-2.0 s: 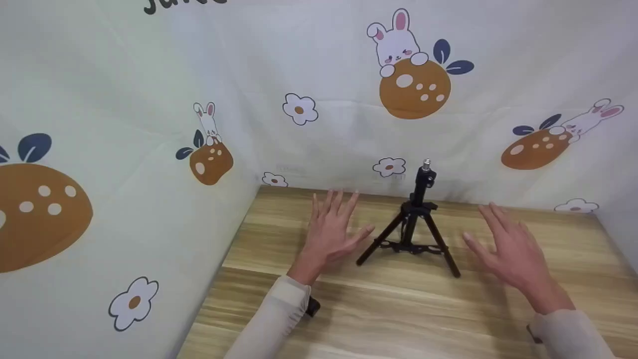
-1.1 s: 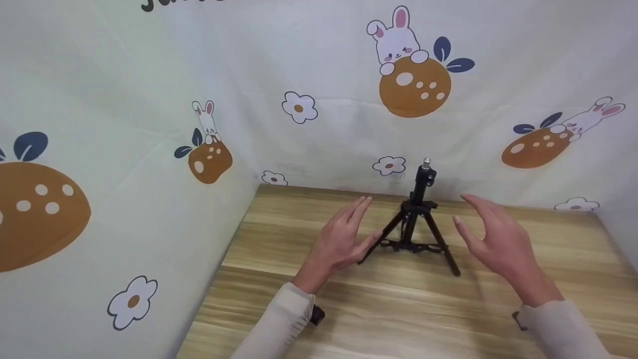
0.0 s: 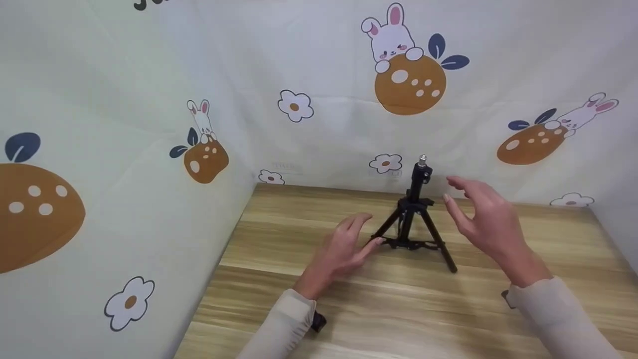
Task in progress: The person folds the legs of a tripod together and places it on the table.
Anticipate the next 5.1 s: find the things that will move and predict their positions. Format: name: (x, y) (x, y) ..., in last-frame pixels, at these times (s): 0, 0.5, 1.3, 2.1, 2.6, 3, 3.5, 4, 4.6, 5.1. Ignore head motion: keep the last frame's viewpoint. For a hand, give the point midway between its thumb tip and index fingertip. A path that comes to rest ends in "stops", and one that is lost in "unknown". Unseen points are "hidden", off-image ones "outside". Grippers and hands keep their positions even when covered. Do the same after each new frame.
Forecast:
right hand: (443, 192) (432, 180) (423, 174) stops

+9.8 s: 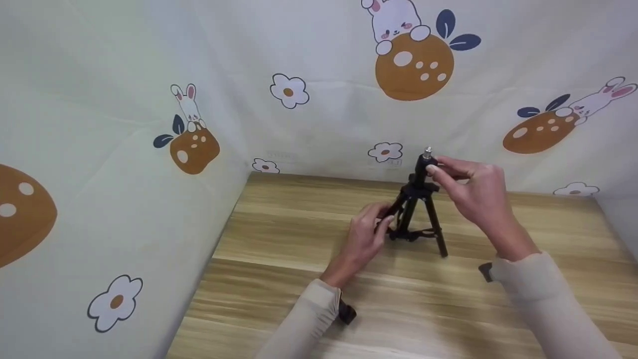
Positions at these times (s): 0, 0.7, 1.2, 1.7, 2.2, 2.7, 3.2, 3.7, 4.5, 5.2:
left hand: (389, 215) (390, 214) (391, 213) (392, 212) (393, 211) (394, 209) (395, 208) (396, 207) stops

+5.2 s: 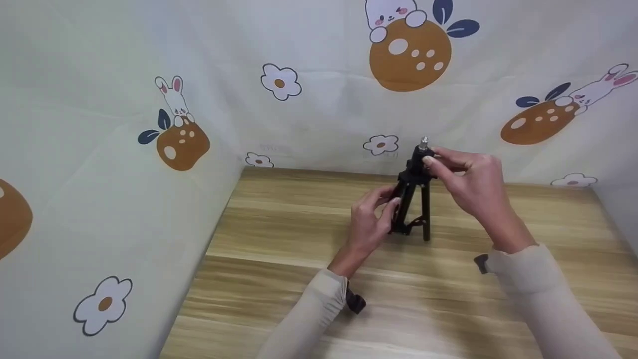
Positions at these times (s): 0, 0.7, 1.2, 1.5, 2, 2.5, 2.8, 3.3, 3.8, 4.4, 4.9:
right hand: (423, 156) (422, 156) (422, 156) (422, 156) (421, 156) (420, 156) (421, 156) (422, 156) (425, 156) (421, 195) (419, 199)

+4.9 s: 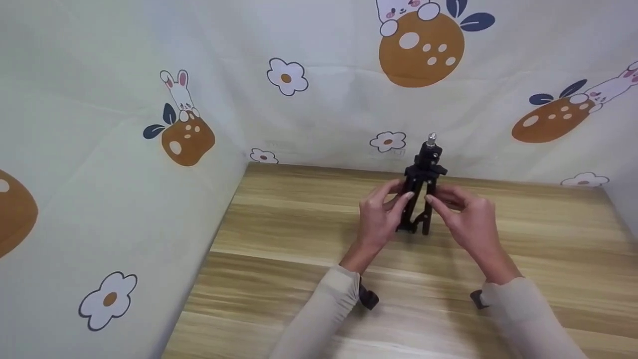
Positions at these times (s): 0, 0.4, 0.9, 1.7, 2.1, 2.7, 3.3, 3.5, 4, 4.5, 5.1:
left hand: (406, 191) (406, 192) (405, 191) (404, 192) (404, 192) (400, 188) (399, 186) (398, 186) (398, 186) (399, 188) (403, 207)
right hand: (427, 197) (426, 197) (424, 195) (422, 196) (421, 198) (416, 204) (414, 207) (424, 204) (421, 192) (421, 195) (421, 199)

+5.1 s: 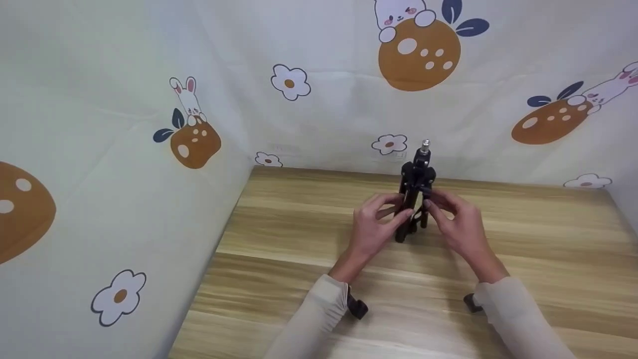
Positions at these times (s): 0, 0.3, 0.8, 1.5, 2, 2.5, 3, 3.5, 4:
left hand: (404, 207) (405, 209) (404, 209) (403, 210) (405, 207) (403, 174) (423, 159) stops
right hand: (422, 200) (422, 202) (421, 203) (418, 204) (418, 205) (416, 220) (410, 231) stops

